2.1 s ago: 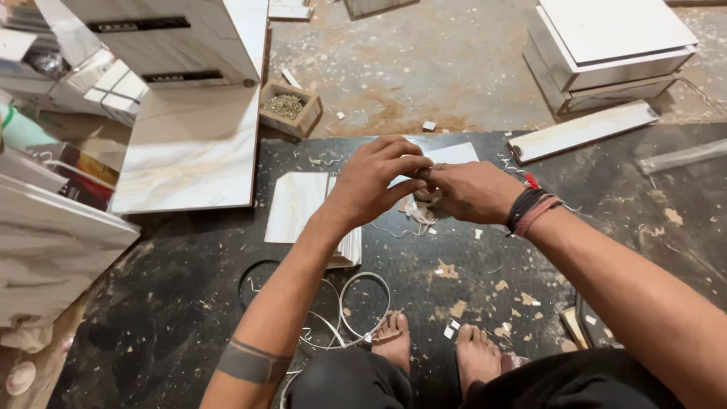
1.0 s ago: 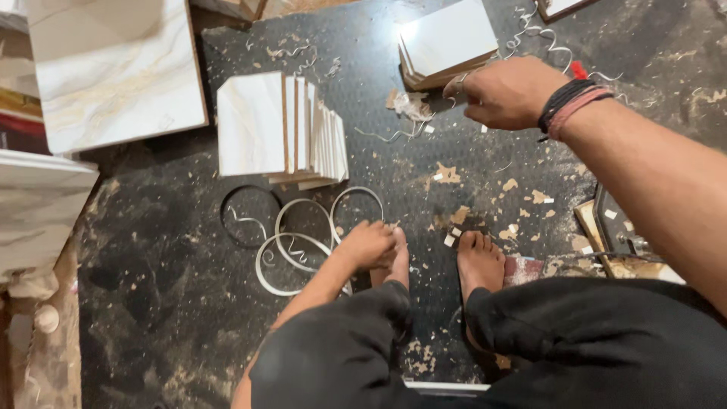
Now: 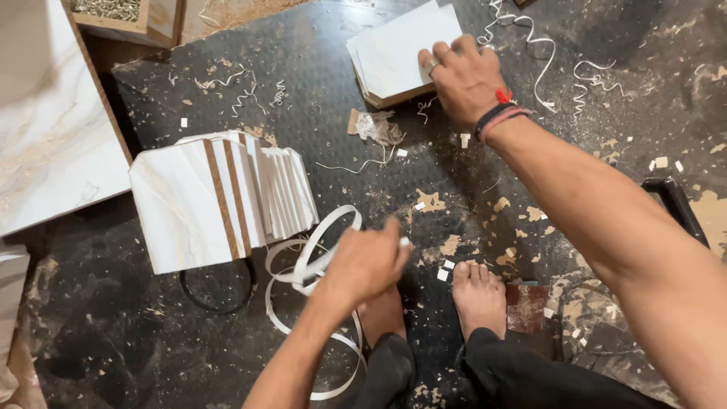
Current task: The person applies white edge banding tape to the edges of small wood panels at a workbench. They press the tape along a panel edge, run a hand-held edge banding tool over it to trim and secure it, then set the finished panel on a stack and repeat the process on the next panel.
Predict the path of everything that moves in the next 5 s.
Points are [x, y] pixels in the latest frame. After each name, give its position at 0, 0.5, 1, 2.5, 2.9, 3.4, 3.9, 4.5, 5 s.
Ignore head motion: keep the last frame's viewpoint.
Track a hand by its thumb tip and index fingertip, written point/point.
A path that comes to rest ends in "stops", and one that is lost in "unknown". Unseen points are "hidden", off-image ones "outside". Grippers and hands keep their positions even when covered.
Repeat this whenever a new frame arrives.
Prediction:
small white marble-patterned wood panel: [406, 51] [411, 215] [396, 192] [379, 214] [375, 224] [364, 227] [336, 242] [320, 248] [320, 249]
white edge banding tape strip: [326, 248] [303, 258] [318, 219] [322, 218] [316, 222] [316, 218] [305, 223] [294, 225] [293, 227]
metal clothes iron with black handle: [672, 211] [672, 211] [672, 211] [672, 211] [630, 223] [499, 158] [442, 172] [457, 163] [433, 171]
left hand: [407, 246]/[388, 240] [403, 206]/[397, 181] [427, 181]/[421, 159] [408, 189]/[397, 178] [411, 190]/[401, 179] [409, 186]/[399, 175] [402, 188]/[388, 176] [381, 193]/[371, 185] [383, 192]/[371, 184]
right hand: [444, 73]/[421, 47] [458, 172]/[444, 159] [428, 181]/[426, 155] [664, 167]/[671, 149] [637, 184]/[632, 194] [503, 106]/[506, 122] [431, 124]/[446, 124] [456, 114]/[469, 110] [425, 125]/[440, 113]

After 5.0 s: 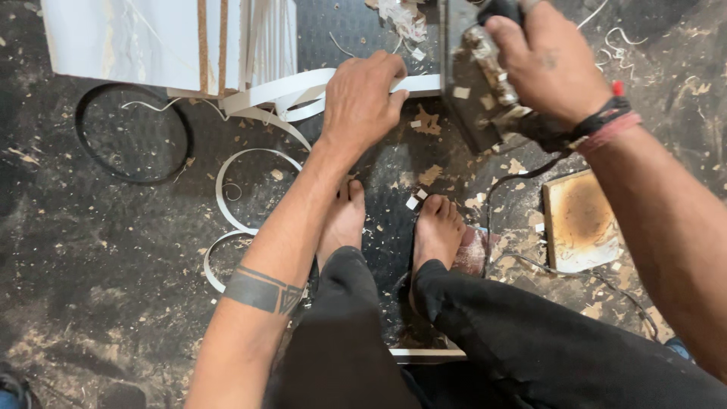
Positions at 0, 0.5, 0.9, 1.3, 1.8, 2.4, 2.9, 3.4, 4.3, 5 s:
small white marble-patterned wood panel: [416, 90] [381, 94] [388, 95] [390, 95] [391, 94] [407, 92] [427, 89] [443, 86] stops
white edge banding tape strip: [294, 93] [271, 96] [275, 99] [274, 100] [276, 100] [278, 99] [284, 99] stops
metal clothes iron with black handle: [486, 80] [429, 84] [428, 83] [435, 79] [439, 80] [473, 79] [567, 85] [614, 201] [629, 190] [629, 190]
left hand: [405, 92]/[397, 77] [377, 81]/[368, 79] [382, 82]/[372, 83] [383, 81]/[370, 83] [383, 92]/[383, 83] [388, 99]/[399, 80] [403, 90]/[393, 87] [405, 93]/[401, 82] stops
right hand: [496, 21]/[510, 16] [430, 24]/[448, 11] [440, 26]/[457, 11] [442, 22]/[465, 12] [438, 24]/[459, 14] [472, 28]/[493, 14] [572, 34]/[574, 48] [604, 168]/[603, 176] [578, 307]/[599, 295] [455, 97]/[457, 69]

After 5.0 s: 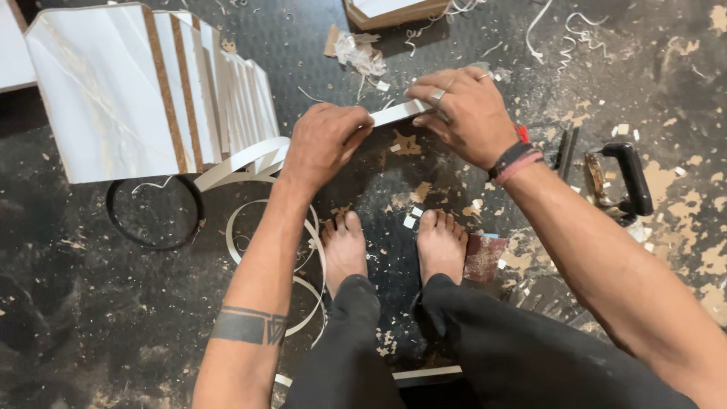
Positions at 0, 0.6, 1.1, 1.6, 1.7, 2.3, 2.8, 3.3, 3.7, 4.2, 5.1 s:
small white marble-patterned wood panel: [398, 114] [390, 117] [401, 111] [403, 109] [402, 110] [400, 114] [418, 108] [398, 114] [394, 111] [405, 106] [405, 111]
white edge banding tape strip: [264, 157] [262, 156] [261, 152] [263, 152] [263, 153] [263, 153] [276, 143] [277, 148] [282, 145] [281, 145] [273, 149]
left hand: [369, 129]/[365, 124] [367, 129]/[363, 122] [367, 129]/[362, 123] [365, 124]/[362, 116] [367, 125]/[365, 117] [366, 128]/[364, 120] [415, 142]/[410, 89] [373, 149]/[369, 97] [357, 142]/[367, 92] [364, 138]/[371, 84] [362, 146]/[372, 96]
right hand: [416, 120]/[412, 96] [406, 127]/[406, 102] [347, 71]/[374, 89] [445, 5]/[420, 51] [446, 12]/[432, 49] [402, 90]/[403, 44] [420, 77]/[411, 45] [410, 78]/[407, 48] [395, 82]/[393, 43] [476, 44]/[455, 42] [472, 61]/[486, 68]

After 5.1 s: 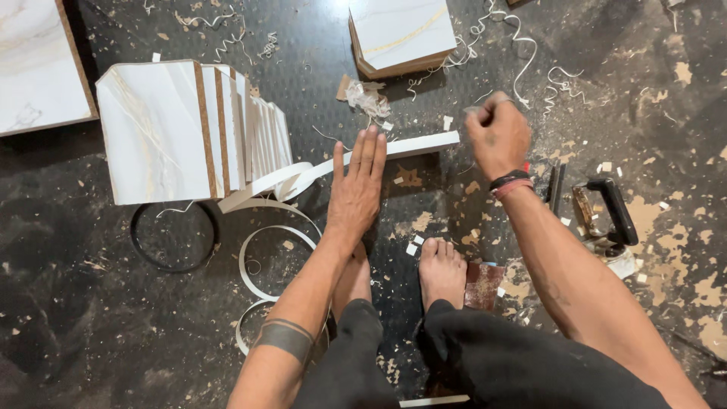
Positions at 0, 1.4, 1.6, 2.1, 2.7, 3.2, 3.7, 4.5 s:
small white marble-patterned wood panel: [409, 148] [390, 140] [402, 143] stops
metal clothes iron with black handle: [594, 211] [594, 211] [594, 211] [594, 211] [566, 223] [470, 166] [470, 149] [449, 137]
left hand: [370, 178]/[380, 135] [382, 151]/[377, 125] [398, 149]/[398, 133] [393, 149]/[388, 136] stops
right hand: [468, 106]/[480, 112] [397, 146]/[396, 127] [422, 144]/[422, 127] [475, 143]/[483, 121] [576, 178]/[575, 180] [506, 101]/[497, 128] [508, 79]/[498, 111] [457, 67]/[471, 76]

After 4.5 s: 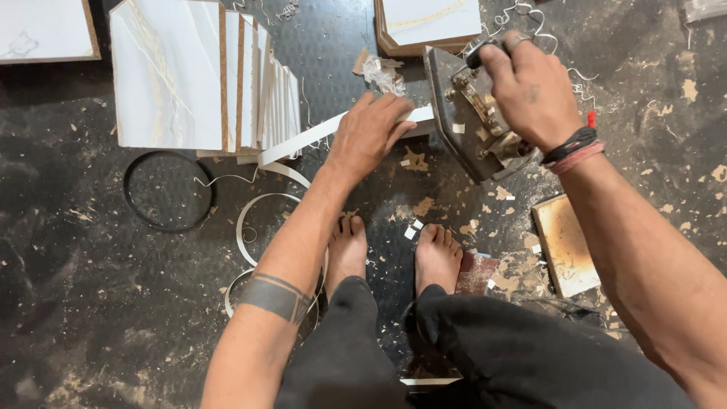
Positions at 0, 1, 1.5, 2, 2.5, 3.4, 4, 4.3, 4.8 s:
small white marble-patterned wood panel: [417, 123] [384, 132] [383, 131] [380, 132] [381, 130] [413, 124] stops
white edge banding tape strip: [309, 137] [278, 157] [277, 150] [306, 176] [312, 194] stops
metal clothes iron with black handle: [475, 114] [418, 120] [413, 121] [416, 122] [418, 122] [495, 125] [574, 210] [590, 203] [590, 203]
left hand: [413, 125]/[408, 108] [379, 121]/[369, 124] [373, 110]/[376, 109] [360, 186]/[354, 161] [379, 134]/[380, 113] [382, 134]/[383, 114] [394, 134]/[391, 114] [397, 133]/[392, 115] [399, 138]/[392, 111]
right hand: [486, 48]/[497, 61] [412, 58]/[438, 62] [406, 55]/[432, 59] [402, 57]/[429, 62] [403, 60]/[434, 70] [527, 65]/[514, 92] [581, 167]/[583, 179] [532, 114]/[529, 114] [429, 58]/[424, 37]

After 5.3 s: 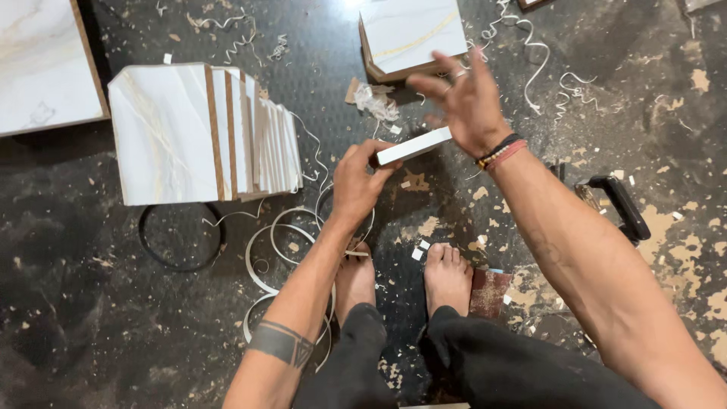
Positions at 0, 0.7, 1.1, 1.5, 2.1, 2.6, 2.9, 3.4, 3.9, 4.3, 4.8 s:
small white marble-patterned wood panel: [415, 148] [399, 156] [420, 150] [427, 159] [421, 157] [434, 162] [424, 160] [410, 213] [413, 212] [415, 213] [401, 199]
left hand: [398, 162]/[391, 148] [401, 163]/[388, 151] [400, 167]/[383, 152] [411, 176]/[397, 149] [401, 157]/[403, 157] [409, 168]/[406, 165] [433, 198]/[431, 175] [422, 192]/[412, 149] [419, 184]/[408, 146] [417, 183]/[406, 147] [395, 167]/[382, 132]
right hand: [476, 41]/[430, 47] [371, 114]/[379, 74] [346, 120]/[364, 78] [483, 87]/[473, 78] [430, 132]/[426, 112] [475, 139]/[476, 127] [443, 169]/[469, 133] [432, 186]/[423, 152] [433, 187]/[431, 153] [433, 180]/[432, 159] [441, 193]/[441, 152]

